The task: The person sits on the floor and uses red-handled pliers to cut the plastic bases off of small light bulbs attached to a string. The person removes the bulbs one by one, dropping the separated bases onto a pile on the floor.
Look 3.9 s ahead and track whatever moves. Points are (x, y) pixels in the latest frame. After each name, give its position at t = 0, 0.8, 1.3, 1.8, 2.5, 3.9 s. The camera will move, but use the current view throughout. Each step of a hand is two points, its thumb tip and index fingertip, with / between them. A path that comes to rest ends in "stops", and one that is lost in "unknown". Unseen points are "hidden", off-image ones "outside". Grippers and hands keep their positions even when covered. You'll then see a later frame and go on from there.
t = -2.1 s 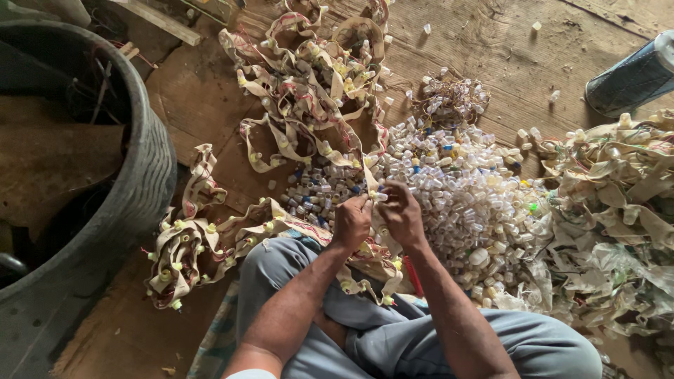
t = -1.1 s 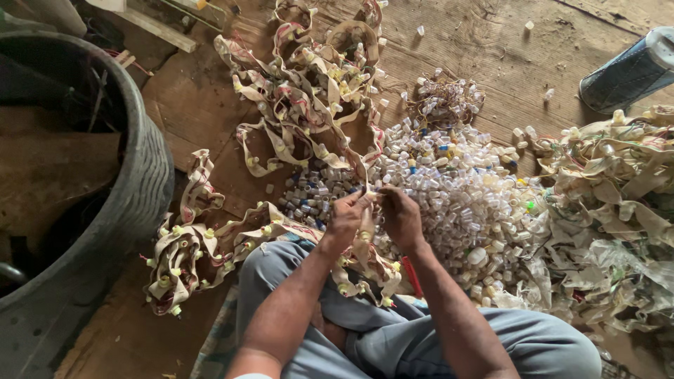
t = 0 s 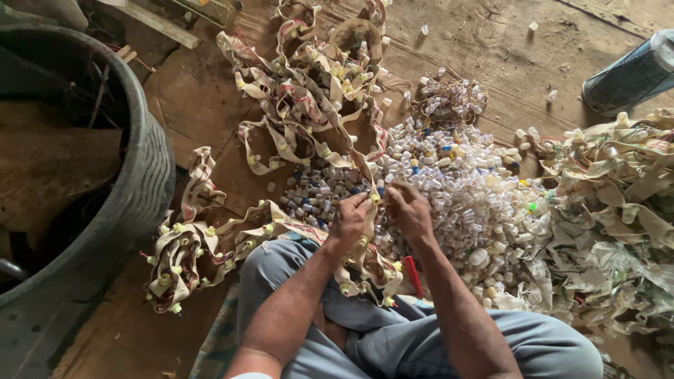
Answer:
right hand: (390, 196)/(390, 189) (385, 191)/(385, 203) (383, 200)/(382, 196) (389, 194)/(385, 203) (391, 202)/(388, 189) (387, 194)/(382, 199)

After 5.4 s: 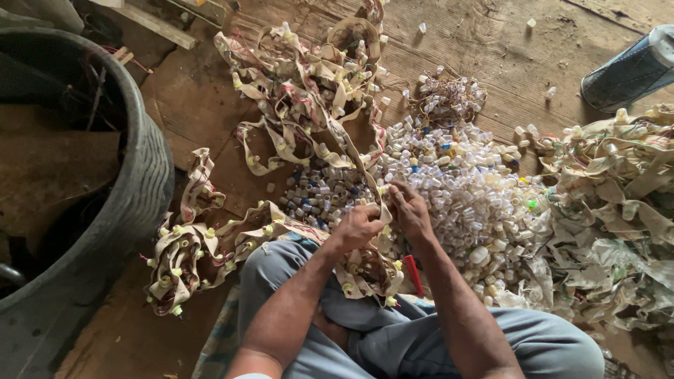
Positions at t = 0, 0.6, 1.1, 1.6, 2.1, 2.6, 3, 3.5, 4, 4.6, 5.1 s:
beige strip of small light bulbs: (382, 206) (374, 197) (373, 197) (375, 196) (363, 188) (379, 204) (378, 199) (369, 196) (385, 205) stops
left hand: (378, 224)/(375, 225) (373, 196)/(379, 204) (371, 195)/(376, 199) (371, 194)/(377, 203) (357, 197)/(363, 206) (381, 207)/(383, 221) (376, 199)/(378, 213) (368, 193)/(375, 204) (383, 224)/(379, 230) (380, 199)/(381, 211) (381, 198)/(380, 209)
right hand: (394, 189)/(391, 187) (385, 194)/(382, 197) (383, 196)/(381, 201) (412, 189)/(415, 177) (363, 163)/(365, 161) (394, 214)/(392, 209) (393, 213)/(395, 205) (401, 204)/(402, 197) (387, 185)/(386, 196) (393, 207)/(392, 210) (395, 217)/(393, 202)

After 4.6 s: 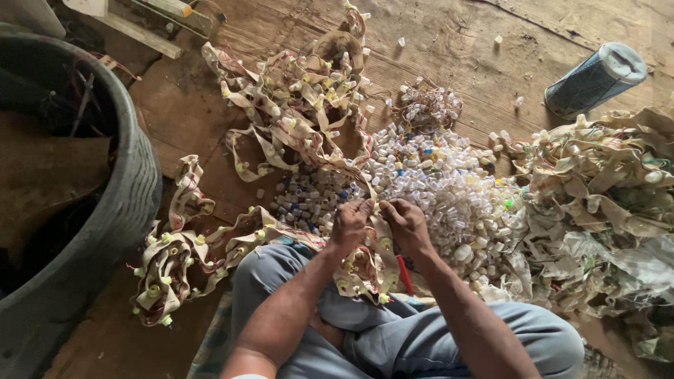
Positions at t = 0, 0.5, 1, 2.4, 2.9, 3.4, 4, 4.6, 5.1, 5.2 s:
beige strip of small light bulbs: (375, 205) (375, 204) (373, 203) (367, 196) (367, 190) (364, 198) (365, 196) (366, 196) (362, 187) (363, 190)
right hand: (382, 206)/(381, 208) (385, 215)/(382, 200) (407, 201)/(402, 191) (393, 192)/(397, 178) (373, 182)/(369, 183) (377, 204)/(376, 201) (374, 205)/(375, 201) (403, 196)/(403, 186) (374, 188)/(371, 189) (373, 197)/(371, 195)

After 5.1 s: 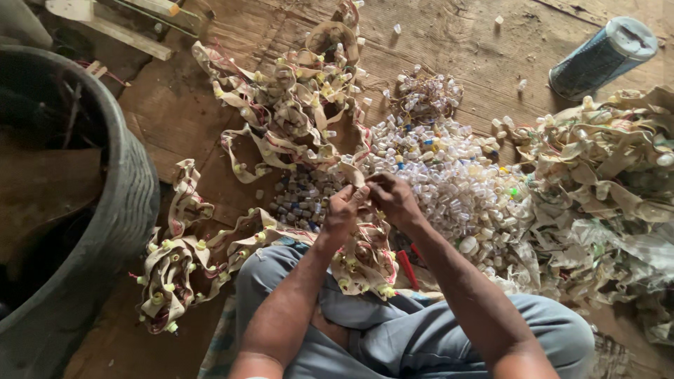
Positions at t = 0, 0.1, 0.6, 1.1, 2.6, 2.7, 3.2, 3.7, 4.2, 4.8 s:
beige strip of small light bulbs: (360, 184) (361, 188) (361, 189) (367, 198) (365, 194) (364, 193) (363, 193) (363, 192) (361, 189) (367, 192)
left hand: (364, 193)/(370, 196) (363, 192)/(369, 195) (356, 192)/(354, 184) (365, 192)/(370, 195) (366, 190)/(373, 201) (364, 191)/(367, 206) (362, 191)/(367, 197) (362, 189)/(363, 198) (367, 192)/(364, 204) (365, 188)/(373, 195)
right hand: (372, 185)/(369, 186) (372, 194)/(369, 192) (378, 210)/(383, 199) (375, 197)/(372, 198) (377, 197)/(373, 195) (374, 201)/(371, 195) (373, 202)/(374, 201) (377, 200)/(376, 187) (399, 181)/(403, 173) (373, 199)/(366, 202)

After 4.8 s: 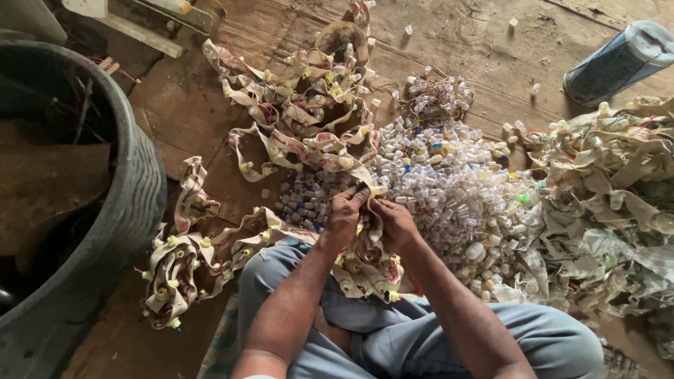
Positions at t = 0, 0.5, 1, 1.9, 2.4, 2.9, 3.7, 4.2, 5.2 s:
left hand: (366, 189)/(375, 196) (368, 192)/(375, 203) (362, 192)/(366, 193) (384, 225)/(378, 224) (366, 193)/(376, 197) (364, 197)/(371, 191) (362, 190)/(367, 194) (396, 230)/(390, 226) (366, 194)/(374, 197)
right hand: (375, 200)/(368, 203) (379, 193)/(375, 195) (378, 199)/(377, 193) (378, 201)/(384, 186) (377, 197)/(373, 193) (371, 204)/(372, 192) (399, 200)/(392, 188) (385, 194)/(386, 189) (380, 202)/(381, 193)

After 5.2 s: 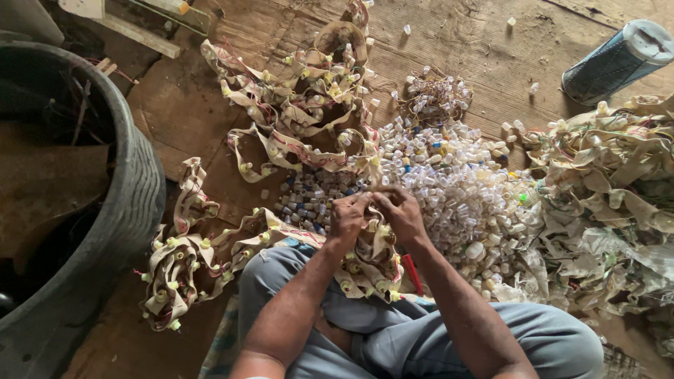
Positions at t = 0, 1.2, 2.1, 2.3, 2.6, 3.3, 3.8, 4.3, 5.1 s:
beige strip of small light bulbs: (372, 195) (369, 192) (387, 198) (384, 197) (372, 193) (371, 191) (373, 193) (377, 193) (369, 192)
left hand: (366, 193)/(374, 196) (370, 193)/(374, 190) (387, 221)/(391, 217) (391, 220)/(390, 224) (373, 192)/(382, 195) (375, 195)/(379, 194) (368, 193)/(376, 195) (386, 218)/(383, 215) (370, 191)/(371, 192)
right hand: (380, 201)/(381, 192) (378, 204)/(381, 199) (398, 189)/(399, 184) (393, 192)/(387, 187) (383, 198)/(381, 194) (384, 197)/(380, 191) (392, 201)/(387, 197) (384, 197)/(392, 182) (387, 200)/(384, 194)

